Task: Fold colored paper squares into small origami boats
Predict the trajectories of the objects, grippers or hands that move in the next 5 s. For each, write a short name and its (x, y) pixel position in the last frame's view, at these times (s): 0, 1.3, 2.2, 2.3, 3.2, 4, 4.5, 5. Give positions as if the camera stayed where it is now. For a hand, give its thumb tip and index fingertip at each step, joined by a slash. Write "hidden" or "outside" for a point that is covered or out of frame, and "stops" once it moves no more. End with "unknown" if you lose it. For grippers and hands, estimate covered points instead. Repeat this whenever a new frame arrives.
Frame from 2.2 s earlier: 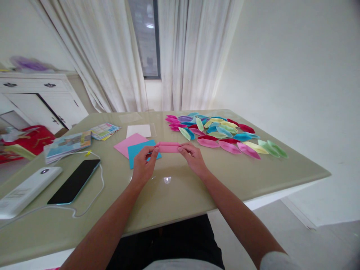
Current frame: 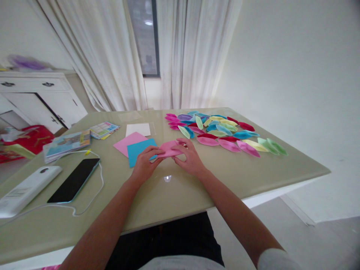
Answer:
pink paper boat: (170, 149) (169, 152) (168, 153) (169, 152) (167, 152) (170, 152) (172, 152) (167, 161)
left hand: (164, 156)/(164, 151) (166, 157)/(165, 153) (160, 152)/(160, 147) (159, 152)/(160, 147) (158, 150)/(157, 146) (161, 154)/(162, 150) (163, 155)/(163, 151) (168, 157)/(169, 153)
right hand: (174, 157)/(171, 149) (174, 159)/(169, 154) (176, 150)/(176, 147) (176, 150)/(178, 148) (176, 148)/(177, 154) (181, 143)/(179, 148) (182, 142)/(181, 146) (176, 152)/(172, 151)

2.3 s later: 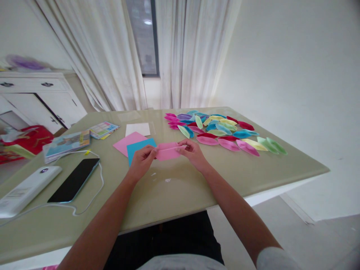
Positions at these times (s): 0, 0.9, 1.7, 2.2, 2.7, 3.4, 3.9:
pink paper boat: (168, 151) (167, 151) (169, 152) (171, 152) (167, 160) (167, 167) (169, 172)
left hand: (159, 152)/(159, 147) (157, 150)/(157, 146) (161, 153)/(161, 150) (163, 155)/(162, 151) (168, 156)/(169, 153) (167, 157)/(170, 156) (169, 159)/(172, 157)
right hand: (176, 149)/(177, 147) (176, 148)/(176, 153) (181, 142)/(179, 147) (182, 141)/(180, 145) (175, 152)/(171, 150) (173, 157)/(174, 158) (172, 159)/(173, 160)

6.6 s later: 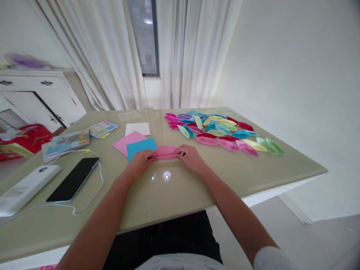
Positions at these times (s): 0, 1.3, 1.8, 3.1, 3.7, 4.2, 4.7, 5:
pink paper boat: (165, 152) (167, 153) (167, 153) (166, 151) (166, 153) (168, 157) (170, 157) (173, 160)
left hand: (159, 158)/(159, 154) (158, 153)/(159, 149) (158, 154)/(159, 150) (158, 153)/(159, 148) (162, 154)/(161, 149) (167, 158)/(169, 155) (166, 158)/(166, 154) (165, 158)/(164, 155)
right hand: (174, 156)/(173, 156) (171, 156)/(177, 154) (172, 153)/(173, 151) (172, 156)/(172, 149) (171, 158)/(168, 150) (168, 160)/(168, 156) (170, 157)/(168, 158) (173, 152)/(169, 157)

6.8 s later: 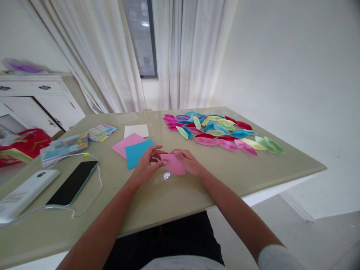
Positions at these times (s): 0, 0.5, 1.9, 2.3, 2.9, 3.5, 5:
pink paper boat: (174, 164) (169, 146) (164, 157) (164, 157) (163, 158) (163, 154) (164, 157)
left hand: (165, 159)/(164, 151) (161, 154)/(162, 148) (160, 157)/(158, 152) (159, 157)/(157, 152) (160, 159)/(159, 154) (157, 159)/(156, 153) (160, 161)/(160, 155)
right hand: (174, 151)/(170, 160) (176, 148)/(175, 145) (169, 157)/(170, 151) (169, 158)/(170, 152) (168, 159)/(170, 157) (173, 155)/(171, 154) (171, 158)/(171, 157)

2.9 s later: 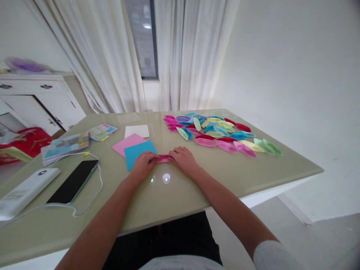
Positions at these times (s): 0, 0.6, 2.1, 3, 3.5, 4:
left hand: (160, 160)/(159, 154) (157, 159)/(157, 153) (160, 161)/(160, 156) (155, 158)/(155, 154) (151, 154)/(153, 152) (148, 152)/(151, 150)
right hand: (168, 159)/(170, 157) (173, 156)/(171, 154) (171, 159)/(170, 157) (173, 154)/(174, 156) (178, 151)/(177, 154) (180, 149)/(178, 153)

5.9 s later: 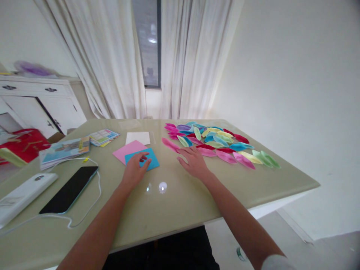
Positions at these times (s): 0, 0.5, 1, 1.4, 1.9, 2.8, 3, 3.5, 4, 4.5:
pink paper boat: (172, 146) (183, 123) hidden hidden hidden hidden hidden hidden hidden hidden
blue paper square: (142, 160) (142, 157) (140, 151) (152, 143) (159, 151) (163, 146) (165, 144) (162, 151) (162, 156) (162, 157)
left hand: (152, 159)/(150, 154) (154, 169)/(152, 162) (153, 166)/(154, 163) (155, 157)/(159, 156) (154, 165)/(157, 170) (153, 157)/(144, 151) (160, 165)/(156, 153) (154, 168)/(156, 162) (155, 174)/(158, 168) (155, 170)/(157, 168)
right hand: (178, 158)/(175, 152) (186, 131)/(186, 126) (171, 145)/(169, 145) (168, 154)/(169, 146) (172, 152)/(173, 156) (171, 161)/(169, 157) (171, 159)/(169, 158) (170, 159)/(173, 166) (169, 164)/(173, 167) (171, 163)/(174, 165)

